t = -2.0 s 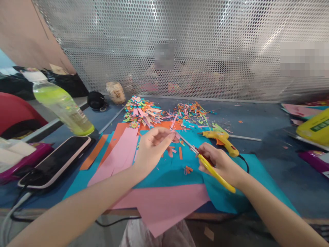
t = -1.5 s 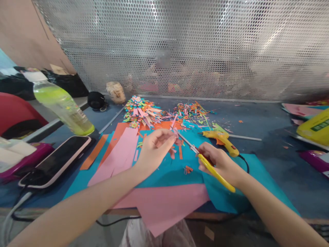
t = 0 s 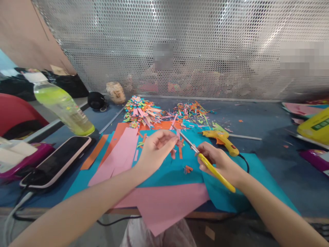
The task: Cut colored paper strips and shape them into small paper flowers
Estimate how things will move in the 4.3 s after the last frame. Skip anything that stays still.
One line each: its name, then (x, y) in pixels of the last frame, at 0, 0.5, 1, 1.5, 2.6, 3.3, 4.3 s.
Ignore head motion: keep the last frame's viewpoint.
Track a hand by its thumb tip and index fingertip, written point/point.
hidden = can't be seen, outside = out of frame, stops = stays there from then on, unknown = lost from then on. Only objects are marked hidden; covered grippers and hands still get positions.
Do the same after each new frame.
left hand: (179, 137)/(177, 139) (178, 137)/(176, 139) (176, 133)/(174, 135) (176, 134)/(175, 136) (174, 132)/(173, 134) (177, 135)/(176, 137) (177, 136)/(176, 136)

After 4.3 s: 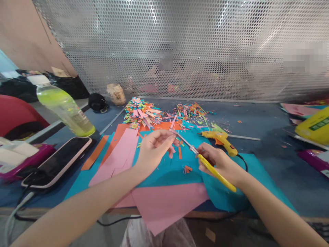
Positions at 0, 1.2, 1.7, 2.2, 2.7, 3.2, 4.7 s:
yellow-handled scissors: (204, 160) (203, 159) (204, 160) (206, 162) (207, 165) stops
left hand: (176, 136)/(175, 137) (173, 134)/(173, 134) (173, 134)/(172, 134) (179, 146)/(172, 121) stops
right hand: (196, 166)/(200, 160) (195, 166)/(203, 158) (195, 166)/(203, 159) (198, 169)/(200, 163) (203, 176)/(201, 168) (207, 179)/(201, 170) (203, 178)/(201, 169)

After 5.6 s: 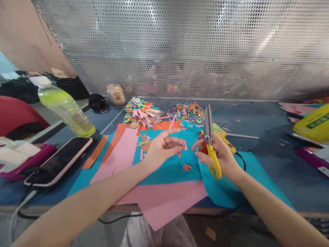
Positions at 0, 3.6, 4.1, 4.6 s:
yellow-handled scissors: (210, 146) hidden (202, 158) (202, 159)
small pink fringed paper piece: (185, 145) (170, 130) stops
left hand: (185, 148)/(180, 131) (170, 133)/(166, 130) stops

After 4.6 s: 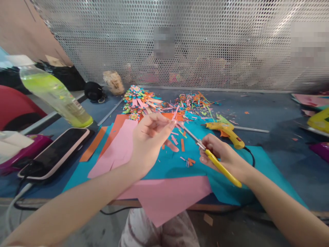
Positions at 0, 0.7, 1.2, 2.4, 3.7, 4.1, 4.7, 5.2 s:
yellow-handled scissors: (209, 154) (209, 154) (208, 153) hidden (213, 147) (213, 149) (211, 153) (210, 153)
small pink fringed paper piece: (176, 123) (176, 122) (176, 122) (185, 132) (197, 154) (186, 135) stops
left hand: (174, 125)/(167, 122) (175, 124)/(167, 124) (175, 124)/(167, 123) (183, 133)/(178, 127) (198, 155)/(196, 142) (186, 135)/(181, 124) (186, 134)/(179, 124) (187, 133)/(178, 126)

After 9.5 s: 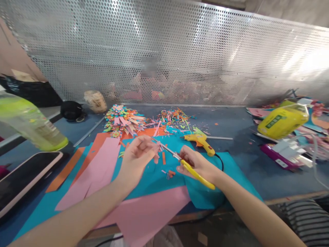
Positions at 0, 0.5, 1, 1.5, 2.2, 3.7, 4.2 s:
small pink fringed paper piece: (160, 147) (159, 146) (158, 144) (157, 145) (157, 144) (156, 144) (153, 141)
left hand: (158, 147)/(153, 143) (158, 146)/(153, 142) (155, 145)/(150, 139) (154, 144)/(149, 138) (155, 144)/(148, 138) (154, 143)/(149, 137) (153, 141)/(146, 134)

